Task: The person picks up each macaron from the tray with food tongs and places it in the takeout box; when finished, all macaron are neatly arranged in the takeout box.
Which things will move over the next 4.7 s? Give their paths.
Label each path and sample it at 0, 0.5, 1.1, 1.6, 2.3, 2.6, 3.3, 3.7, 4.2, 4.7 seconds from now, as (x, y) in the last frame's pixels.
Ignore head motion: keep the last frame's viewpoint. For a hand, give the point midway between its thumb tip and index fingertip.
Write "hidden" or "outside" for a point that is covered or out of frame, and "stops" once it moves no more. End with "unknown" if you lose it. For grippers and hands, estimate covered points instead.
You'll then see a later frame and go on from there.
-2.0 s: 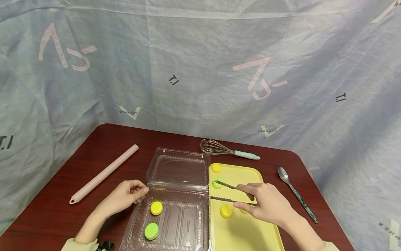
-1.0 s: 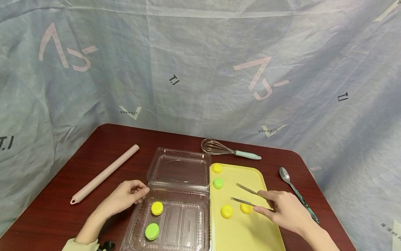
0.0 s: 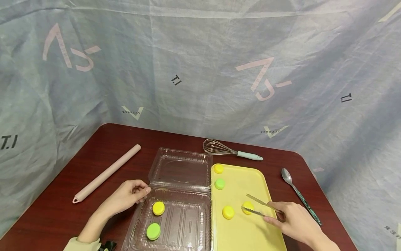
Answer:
metal food tongs: (267, 211) (268, 213) (268, 213) (268, 213) (268, 213) (268, 213) (269, 210) (267, 207) (264, 202) (257, 199)
yellow macaron: (247, 208) (247, 208) (247, 208) (248, 208) (248, 208) (248, 207) (247, 203) (245, 201) (242, 196) (235, 194)
right hand: (266, 212) (268, 215) (269, 217) (269, 218) (269, 217) (269, 217) (269, 215) (267, 211) (264, 206) (257, 201)

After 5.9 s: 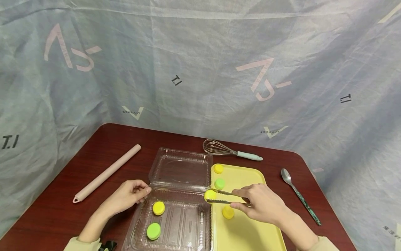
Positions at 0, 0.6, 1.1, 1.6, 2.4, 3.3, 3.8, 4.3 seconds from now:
metal food tongs: (234, 199) (224, 202) (216, 204) (209, 206) (202, 207) stops
yellow macaron: (211, 196) (199, 201) (192, 204) (187, 207) (181, 209) stops
right hand: (233, 201) (222, 205) (214, 206) (208, 207) (204, 211) stops

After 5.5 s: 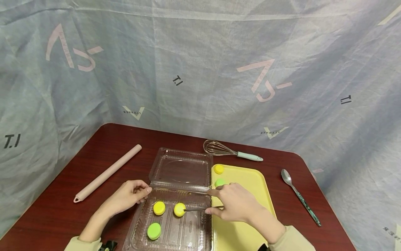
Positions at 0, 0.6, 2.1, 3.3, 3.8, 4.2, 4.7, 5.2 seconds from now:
metal food tongs: (210, 202) (224, 196) (251, 206) (250, 212) (250, 212) (250, 212) (251, 210) (253, 208)
right hand: (208, 203) (224, 198) (250, 208) (250, 218) (251, 218) (251, 218) (252, 217) (255, 214)

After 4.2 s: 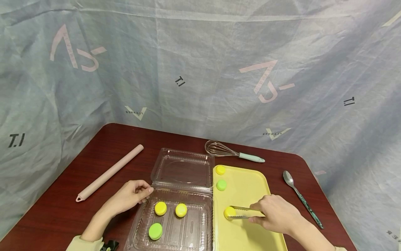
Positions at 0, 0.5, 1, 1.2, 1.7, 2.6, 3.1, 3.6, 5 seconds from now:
metal food tongs: (251, 213) (253, 212) (255, 209) (255, 208) (256, 203) (244, 198) (231, 200) (220, 207) (201, 224)
yellow macaron: (229, 213) (231, 211) (233, 207) (233, 205) (232, 201) (220, 198) (207, 201) (197, 210) (179, 230)
right hand: (252, 220) (253, 219) (256, 216) (256, 214) (259, 210) (244, 203) (232, 205) (225, 213) (206, 230)

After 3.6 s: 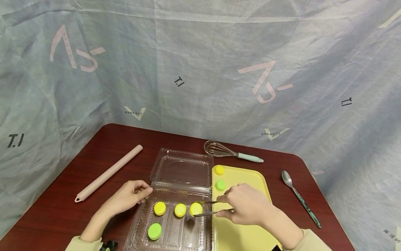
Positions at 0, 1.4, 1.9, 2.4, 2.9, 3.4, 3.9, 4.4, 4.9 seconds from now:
metal food tongs: (219, 207) (200, 224) (199, 227) (199, 227) (199, 227) (201, 225) (207, 216) (221, 205) (234, 194)
yellow macaron: (196, 210) (179, 230) (177, 232) stops
right hand: (224, 213) (205, 230) (204, 231) (202, 232) (202, 232) (202, 230) (206, 219) (220, 209) (231, 196)

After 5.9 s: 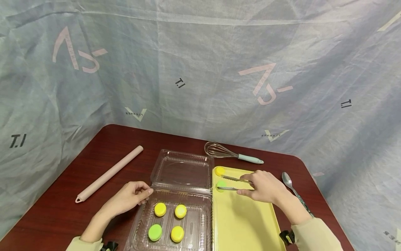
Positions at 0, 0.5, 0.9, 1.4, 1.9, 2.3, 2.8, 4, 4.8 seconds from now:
metal food tongs: (241, 185) (240, 186) (240, 186) (238, 185) (238, 184) (237, 184) (238, 182) (240, 180) (231, 190)
green macaron: (221, 186) (221, 186) (221, 186) (221, 186) (221, 186) (220, 186) (222, 184) (220, 180) (210, 191)
right hand: (240, 187) (240, 187) (240, 187) (238, 187) (238, 186) (238, 186) (240, 187) (244, 187) (237, 197)

